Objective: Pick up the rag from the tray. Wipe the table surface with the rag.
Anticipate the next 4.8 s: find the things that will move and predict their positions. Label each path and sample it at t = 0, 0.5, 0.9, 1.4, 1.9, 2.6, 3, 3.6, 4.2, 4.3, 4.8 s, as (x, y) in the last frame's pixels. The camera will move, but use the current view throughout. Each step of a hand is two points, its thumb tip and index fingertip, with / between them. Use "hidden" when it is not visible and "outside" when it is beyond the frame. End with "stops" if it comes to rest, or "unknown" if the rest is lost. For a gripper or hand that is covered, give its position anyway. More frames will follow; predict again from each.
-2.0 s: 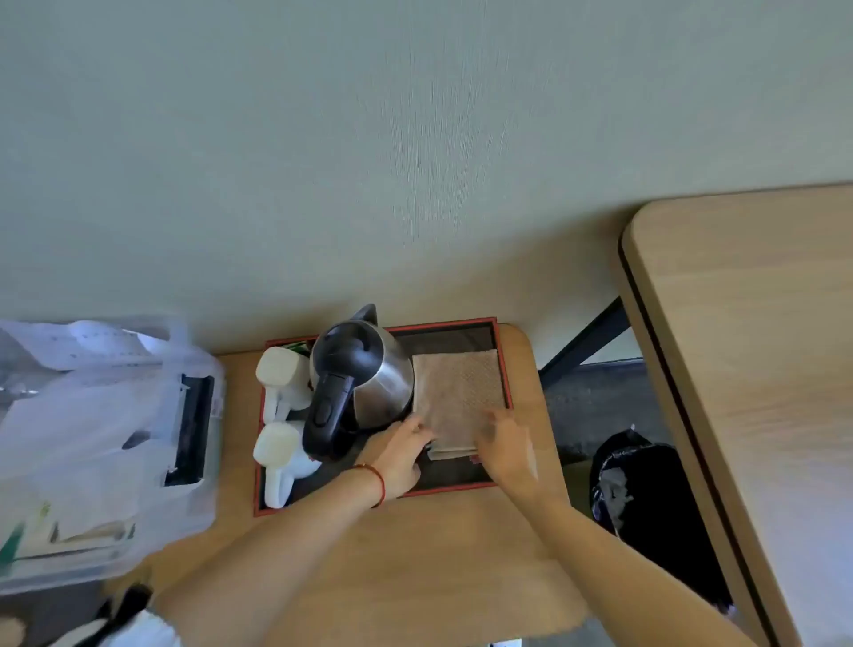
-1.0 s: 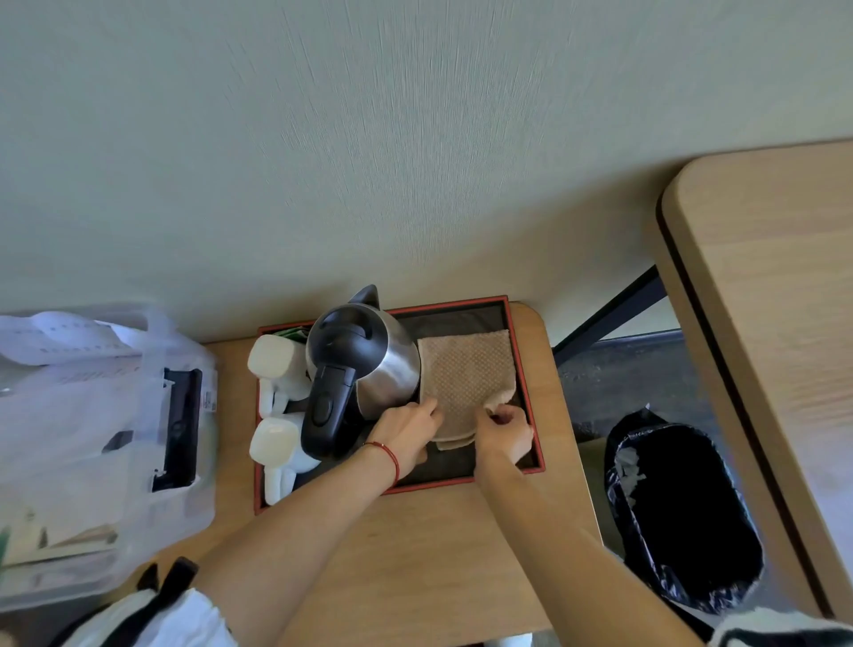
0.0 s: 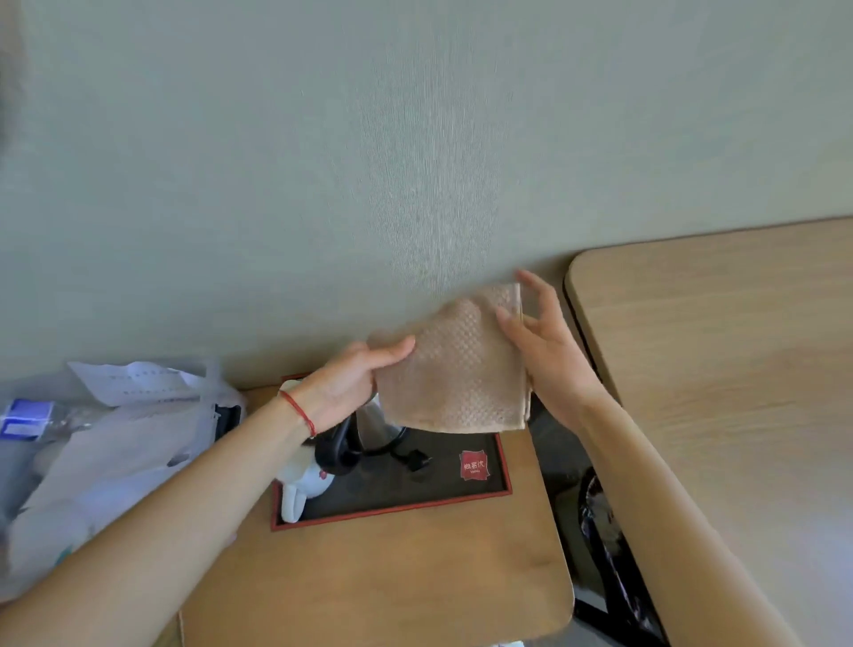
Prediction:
beige folded rag: (456, 367) (637, 382) outside outside outside outside outside outside outside outside outside
left hand: (419, 348)/(429, 346) (605, 456)/(573, 295) unknown
right hand: (497, 311)/(505, 274) (783, 421)/(737, 347) unknown

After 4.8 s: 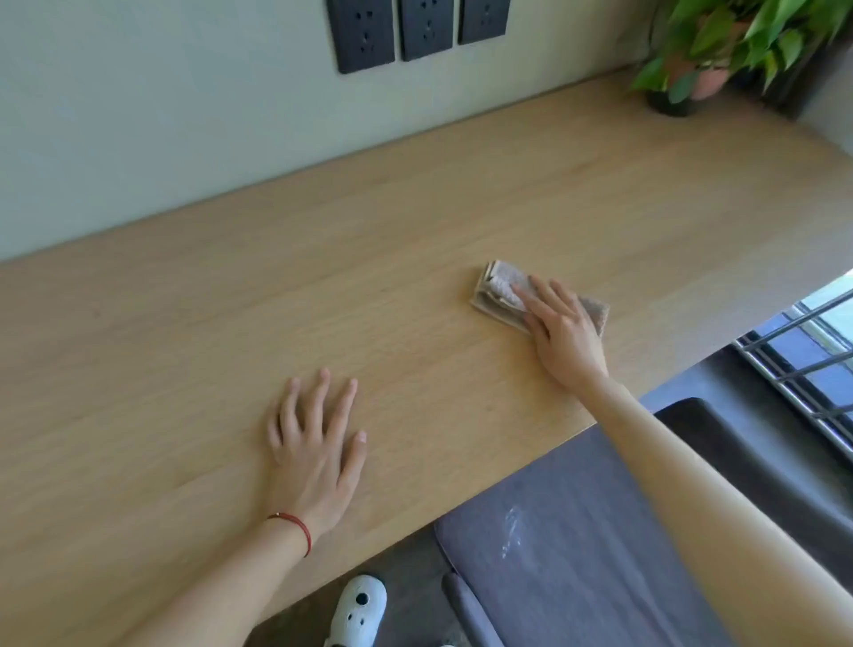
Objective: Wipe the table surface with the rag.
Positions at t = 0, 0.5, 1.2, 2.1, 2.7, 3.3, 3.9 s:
beige folded rag: (537, 302) (428, 365) (383, 392) (497, 456) (365, 370) (378, 336) (393, 471)
left hand: (362, 422)/(349, 388) (345, 424)/(324, 389) (337, 436)/(327, 418) (346, 431)/(331, 394) (336, 437)/(322, 413) (333, 431)/(313, 402) (284, 459)/(289, 413)
right hand: (531, 312)/(519, 286) (426, 382)/(390, 363) (368, 428)/(344, 405) (513, 476)/(470, 456) (347, 404)/(325, 373) (369, 355)/(341, 329) (392, 499)/(353, 476)

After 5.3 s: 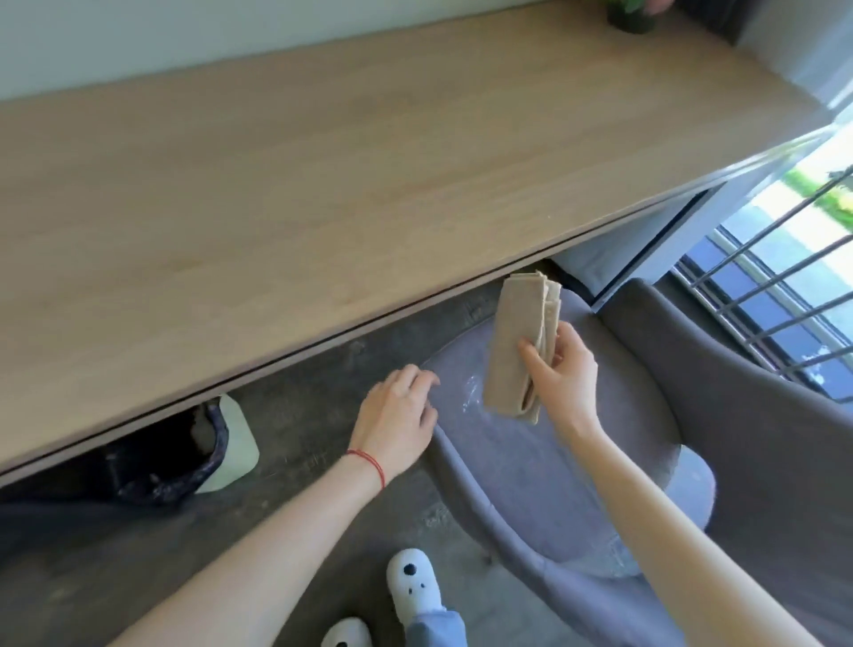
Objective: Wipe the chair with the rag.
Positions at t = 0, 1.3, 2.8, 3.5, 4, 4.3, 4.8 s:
beige folded rag: (521, 345) (479, 367) (456, 411) (476, 392) (462, 418) (463, 425) (766, 470)
left hand: (428, 399)/(437, 383) (462, 457)/(416, 433) (465, 452)/(417, 434) (464, 453)/(419, 434) (461, 450)/(415, 433) (462, 445)/(416, 431) (572, 475)/(573, 461)
right hand: (525, 342)/(529, 332) (498, 381)/(478, 363) (474, 422)/(451, 409) (488, 411)/(467, 391) (476, 429)/(453, 403) (463, 450)/(454, 430) (774, 435)/(755, 418)

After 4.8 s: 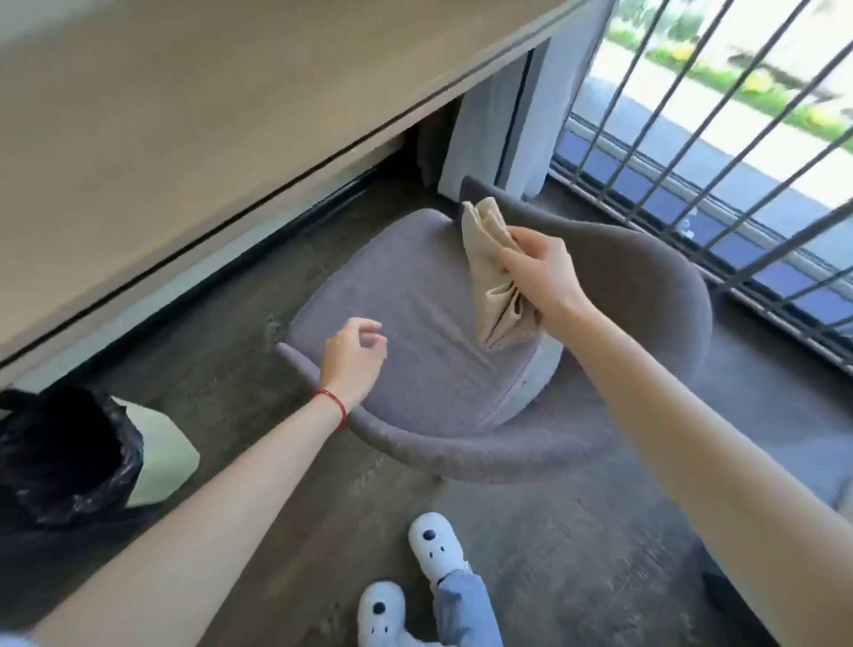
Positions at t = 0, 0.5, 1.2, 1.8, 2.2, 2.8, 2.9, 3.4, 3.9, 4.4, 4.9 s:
beige folded rag: (497, 276) (788, 468) (657, 431) (653, 462) (647, 463) (637, 435) (665, 441) (634, 444) (663, 415) (720, 347) (644, 422)
left hand: (377, 341)/(381, 331) (631, 481)/(619, 390) (591, 459)/(627, 385) (605, 467)/(629, 389) (596, 470)/(624, 388) (605, 475)/(623, 388) (602, 473)/(622, 390) (601, 475)/(616, 395) (597, 474)/(624, 390) (606, 476)/(627, 393) (608, 478)/(625, 393)
right hand: (489, 243)/(481, 237) (805, 467)/(824, 439) (631, 450)/(669, 424) (636, 474)/(675, 452) (621, 479)/(667, 455) (636, 452)/(655, 416) (655, 459)/(687, 428) (594, 478)/(649, 449) (659, 439)/(682, 407) (709, 374)/(730, 343) (630, 443)/(646, 402)

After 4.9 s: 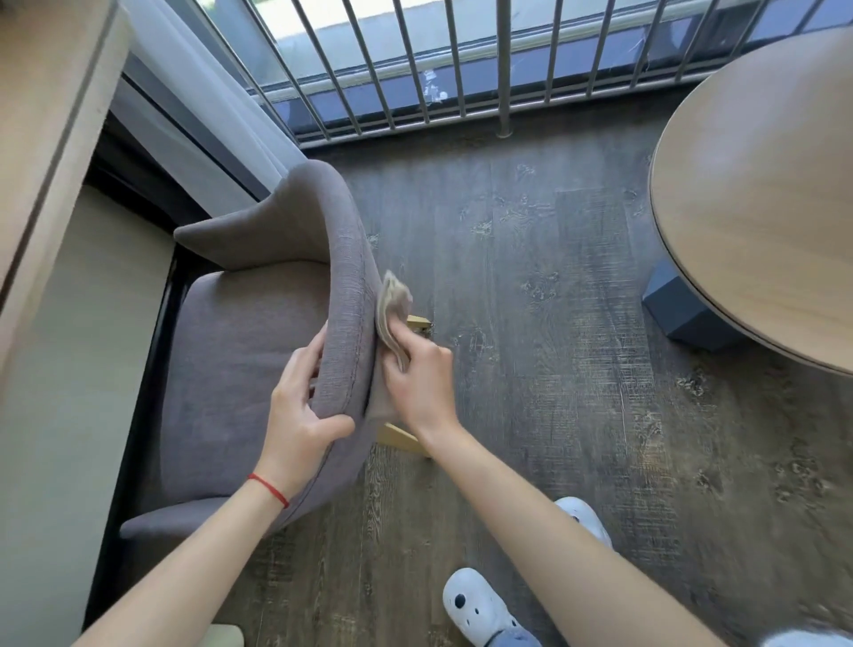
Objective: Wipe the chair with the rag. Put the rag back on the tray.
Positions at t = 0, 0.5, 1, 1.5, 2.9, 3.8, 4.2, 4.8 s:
beige folded rag: (392, 327) (391, 369) (377, 366) hidden hidden hidden hidden outside
left hand: (353, 421)/(341, 325) (355, 419)/(339, 322) (320, 384)/(319, 319) unknown
right hand: (395, 355)/(380, 309) (398, 376)/(394, 329) (386, 357)/(360, 302) unknown

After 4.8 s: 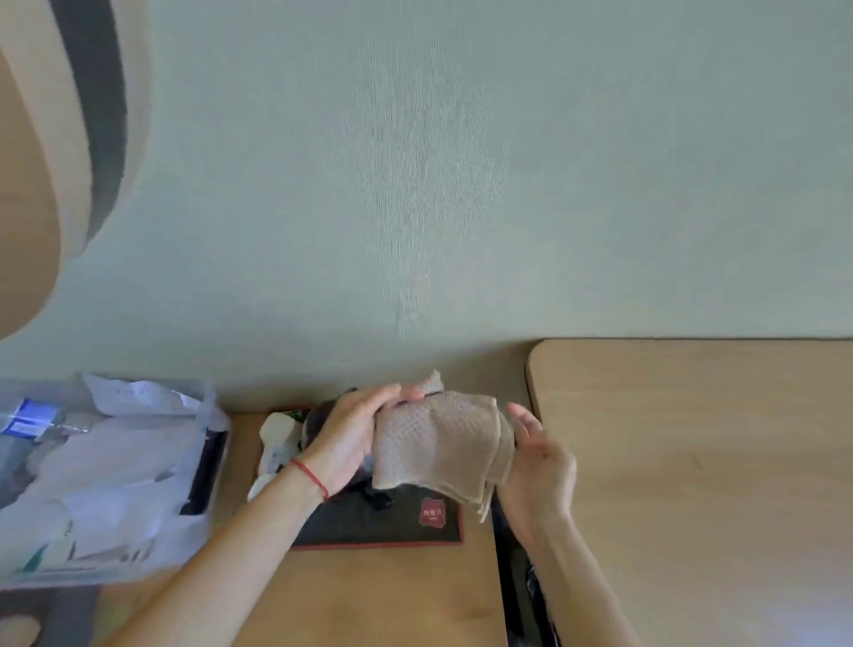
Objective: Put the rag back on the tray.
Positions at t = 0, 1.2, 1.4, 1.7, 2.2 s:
beige folded rag: (441, 443) (426, 468) (420, 462) stops
left hand: (399, 388)/(424, 399) (400, 469)/(411, 439) (392, 460)/(399, 435) (392, 462)/(396, 435) (392, 475)/(386, 462)
right hand: (503, 431)/(478, 407) (448, 474)/(441, 432) (438, 459)/(435, 427) (441, 461)/(437, 430) (442, 479)/(439, 446)

